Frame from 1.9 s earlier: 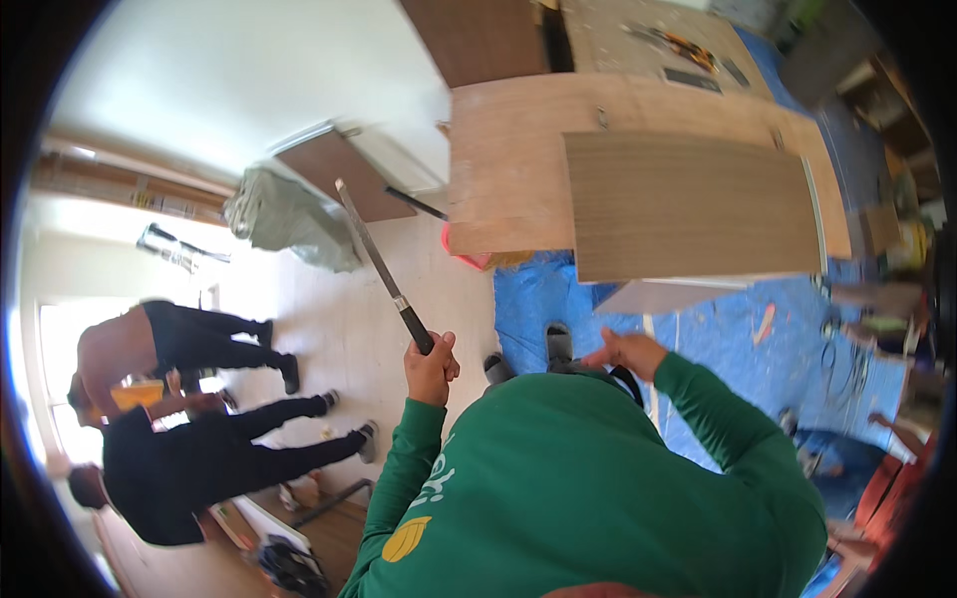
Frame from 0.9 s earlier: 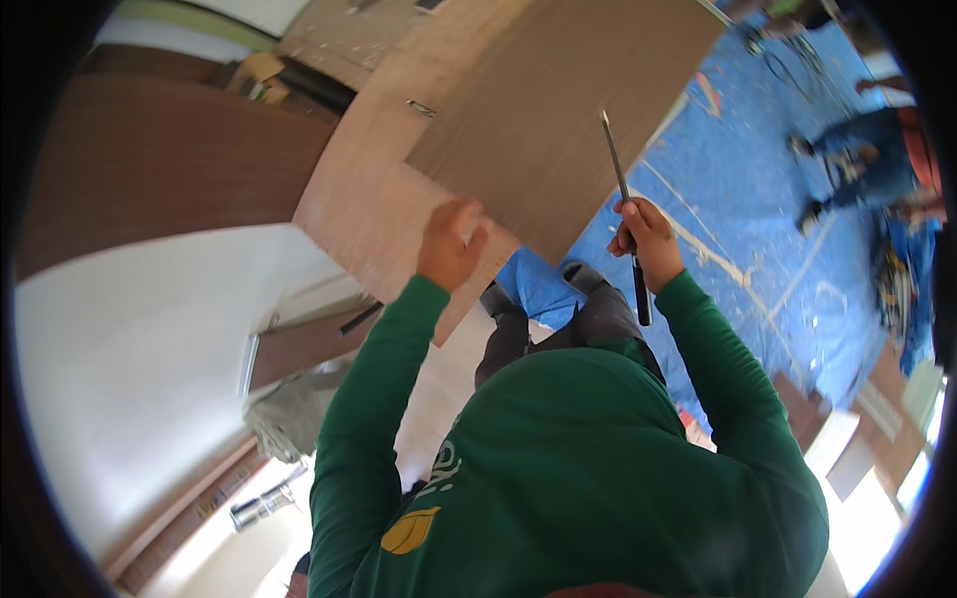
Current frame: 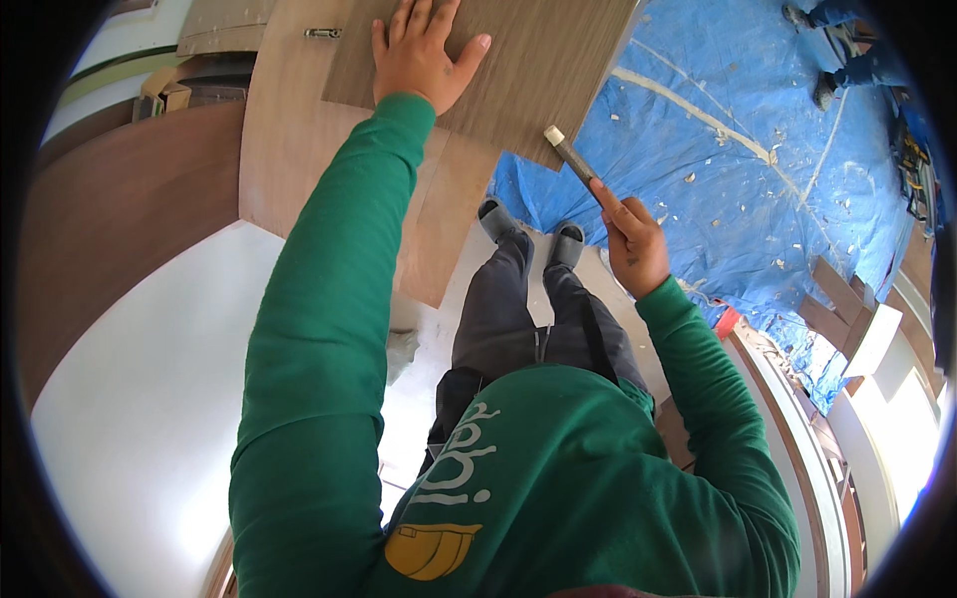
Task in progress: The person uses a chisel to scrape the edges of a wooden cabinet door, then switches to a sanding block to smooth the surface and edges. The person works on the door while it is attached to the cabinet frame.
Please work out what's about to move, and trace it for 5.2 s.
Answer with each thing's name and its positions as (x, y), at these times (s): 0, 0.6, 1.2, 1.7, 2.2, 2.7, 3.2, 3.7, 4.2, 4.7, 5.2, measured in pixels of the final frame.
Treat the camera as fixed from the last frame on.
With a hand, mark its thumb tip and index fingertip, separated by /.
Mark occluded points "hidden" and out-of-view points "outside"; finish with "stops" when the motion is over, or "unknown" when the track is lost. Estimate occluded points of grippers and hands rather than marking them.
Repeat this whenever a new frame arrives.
flat metal file with black handle: (603, 196) (590, 190) (589, 188) (590, 189) (600, 192) (605, 209) (612, 212) (605, 207) (595, 201) (590, 157) (593, 149)
right hand: (609, 221)/(595, 181) (597, 216)/(583, 177) (594, 214)/(582, 177) (593, 214)/(580, 176) (604, 218)/(593, 179) (610, 228)/(594, 194) (616, 232)/(603, 197) (605, 225)/(591, 192) (601, 219)/(583, 184) (595, 181)/(581, 143) (595, 177)/(583, 140)

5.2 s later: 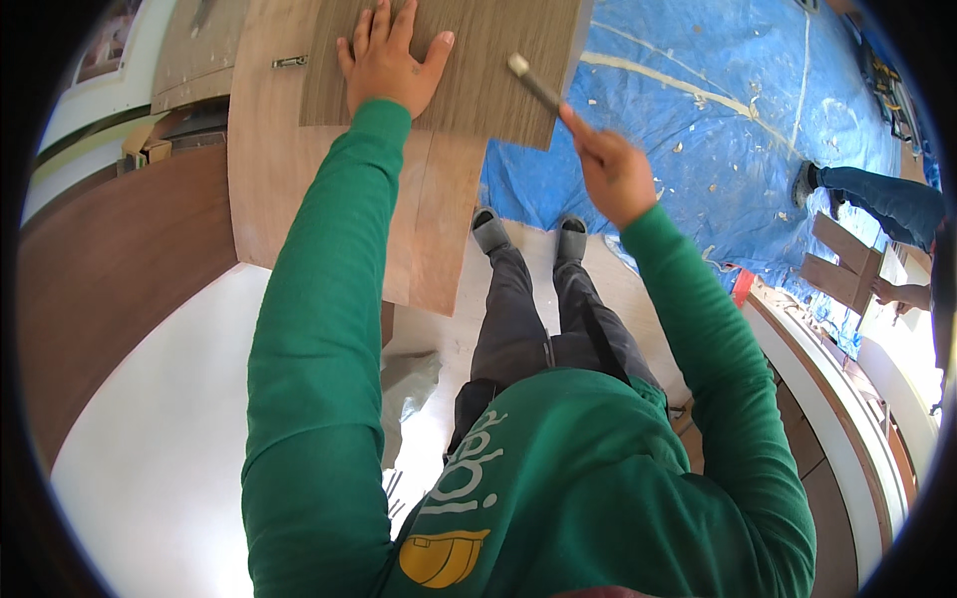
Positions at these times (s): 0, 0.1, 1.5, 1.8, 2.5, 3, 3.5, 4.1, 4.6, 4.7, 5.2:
flat metal file with black handle: (574, 126) (579, 180) (574, 108) (583, 156) (585, 175) (575, 127) (583, 66) (640, 273) (648, 264) (646, 257) (592, 199)
left hand: (447, 39)/outside (446, 40)/(408, 0) (449, 38)/outside (446, 41)/(408, 3) (445, 40)/(405, 2) (447, 40)/(407, 1) (455, 35)/outside (525, 35)/outside (558, 174)/(577, 122) (553, 168)/(568, 117) (433, 6)/outside
right hand: (582, 153)/(563, 118) (584, 194)/(566, 160) (580, 130)/(563, 89) (593, 181)/(573, 139) (586, 190)/(574, 151) (584, 151)/(565, 110) (591, 88)/(577, 49) (635, 282)/(633, 255) (643, 259)/(653, 229) (641, 251)/(651, 219) (588, 208)/(590, 165)

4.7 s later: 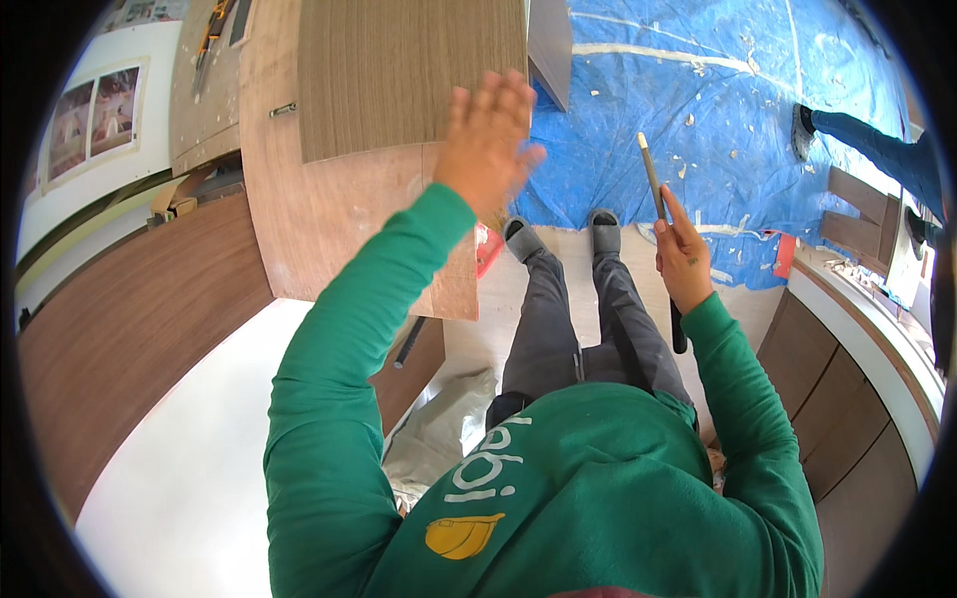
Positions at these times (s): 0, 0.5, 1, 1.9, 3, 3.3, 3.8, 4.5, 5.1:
flat metal file with black handle: (664, 229) (591, 178) (571, 137) (568, 139) (565, 103) (557, 103) (574, 158) (574, 144) (573, 129)
left hand: (544, 156)/(544, 103) (395, 34)/(365, 12) (401, 28)/(369, 13) unknown
right hand: (657, 223)/(661, 189) (589, 188)/(581, 145) (579, 156)/(555, 114) (578, 167)/(556, 130) (574, 138)/(550, 99) (569, 130)/(538, 91) (573, 160)/(554, 124) (572, 150)/(554, 116) (571, 131)/(555, 98)

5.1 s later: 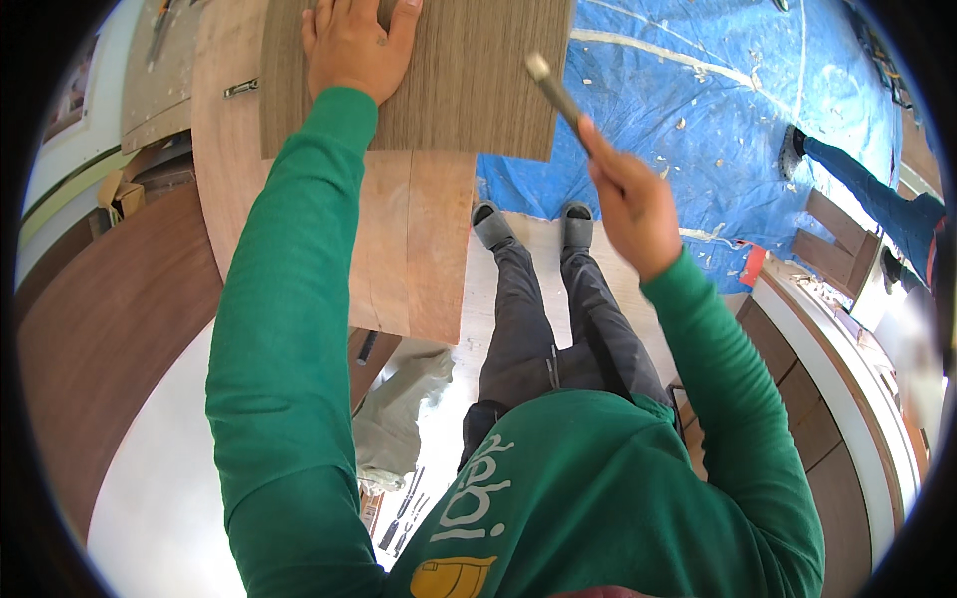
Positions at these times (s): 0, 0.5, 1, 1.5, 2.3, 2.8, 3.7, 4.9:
flat metal file with black handle: (598, 154) (590, 123) (586, 106) (590, 159) (595, 130) (584, 100) (667, 278) (551, 192)
right hand: (594, 155)/(584, 113) (593, 143)/(574, 91) (586, 127)/(569, 77) (594, 176)/(572, 126) (587, 145)/(582, 99) (582, 130)/(568, 83) (669, 250)/(659, 238) (556, 196)/(543, 192)

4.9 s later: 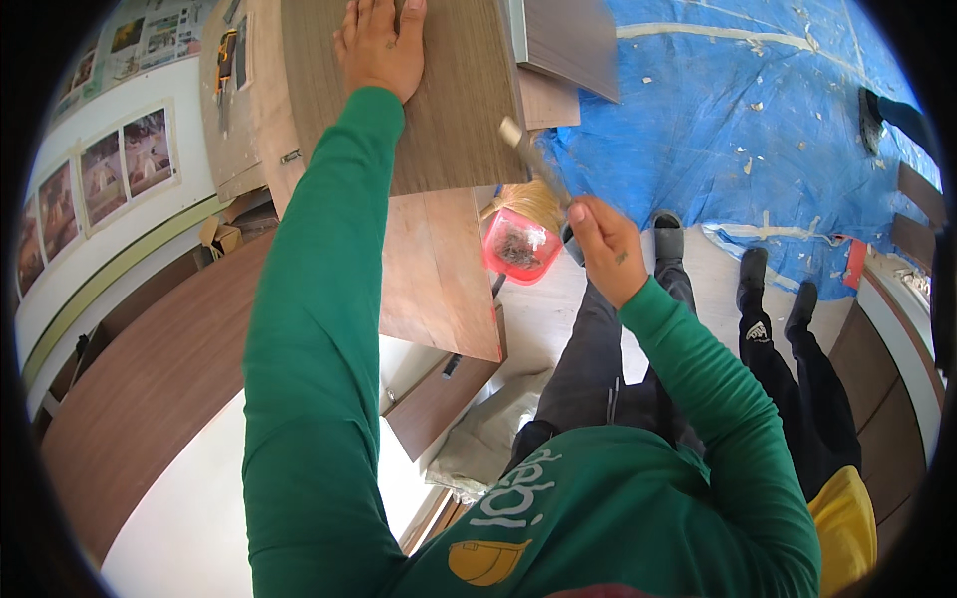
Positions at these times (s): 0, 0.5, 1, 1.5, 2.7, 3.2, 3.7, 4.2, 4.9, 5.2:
flat metal file with black handle: (570, 208) (573, 186) (581, 134) (579, 127) (561, 101) (586, 181) (556, 94) (582, 156) (579, 115) (558, 65)
left hand: (412, 4)/outside (420, 2)/outside (424, 4)/outside outside outside stops
right hand: (572, 211)/(566, 209) (573, 194)/(588, 207) (548, 145)/(570, 150) (526, 128)/(574, 130) (582, 121)/(528, 68) (600, 195)/(558, 150) (564, 111)/(527, 64) (596, 159)/(550, 114) (590, 133)/(554, 95) (567, 81)/(532, 44)

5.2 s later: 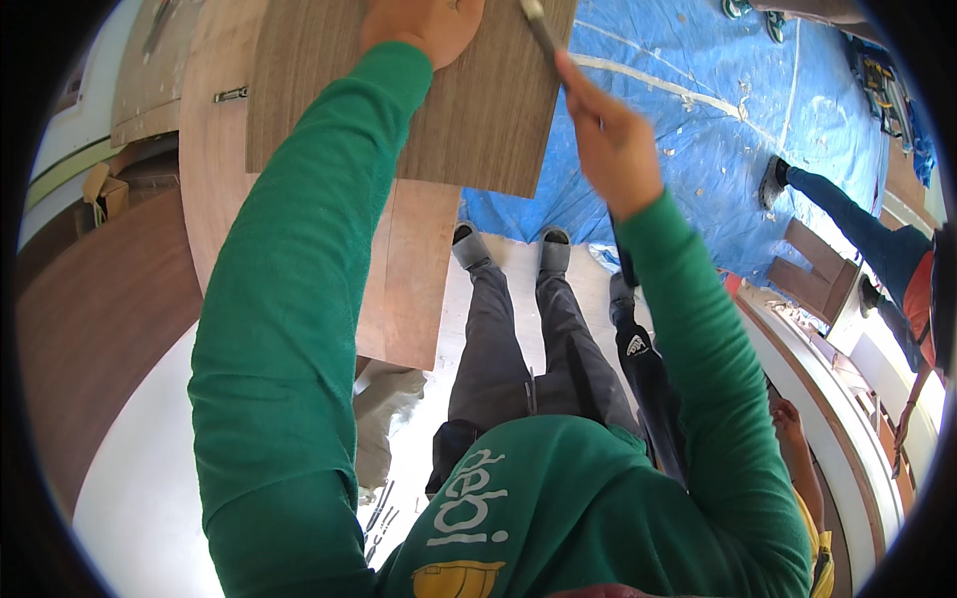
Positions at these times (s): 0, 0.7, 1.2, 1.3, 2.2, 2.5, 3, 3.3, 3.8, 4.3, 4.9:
flat metal file with black handle: (579, 94) (573, 104) (627, 323) (632, 322) (645, 358) (653, 365) (662, 339) (672, 325) (682, 379) (673, 378) (662, 321)
left hand: outside outside outside outside (549, 78)/outside outside (523, 272)/(521, 226) (522, 324)/(510, 322) (622, 338)/(692, 327) (620, 352)/(662, 312) (523, 316)/(512, 291)
right hand: (580, 111)/(563, 64) (573, 136)/(559, 82) (621, 324)/(622, 295) (626, 323)/(626, 294) (634, 353)/(649, 313) (644, 355)/(649, 323) (654, 322)/(642, 293) (658, 325)/(652, 333) (665, 394)/(661, 389) (655, 389)/(657, 389) (647, 340)/(654, 347)

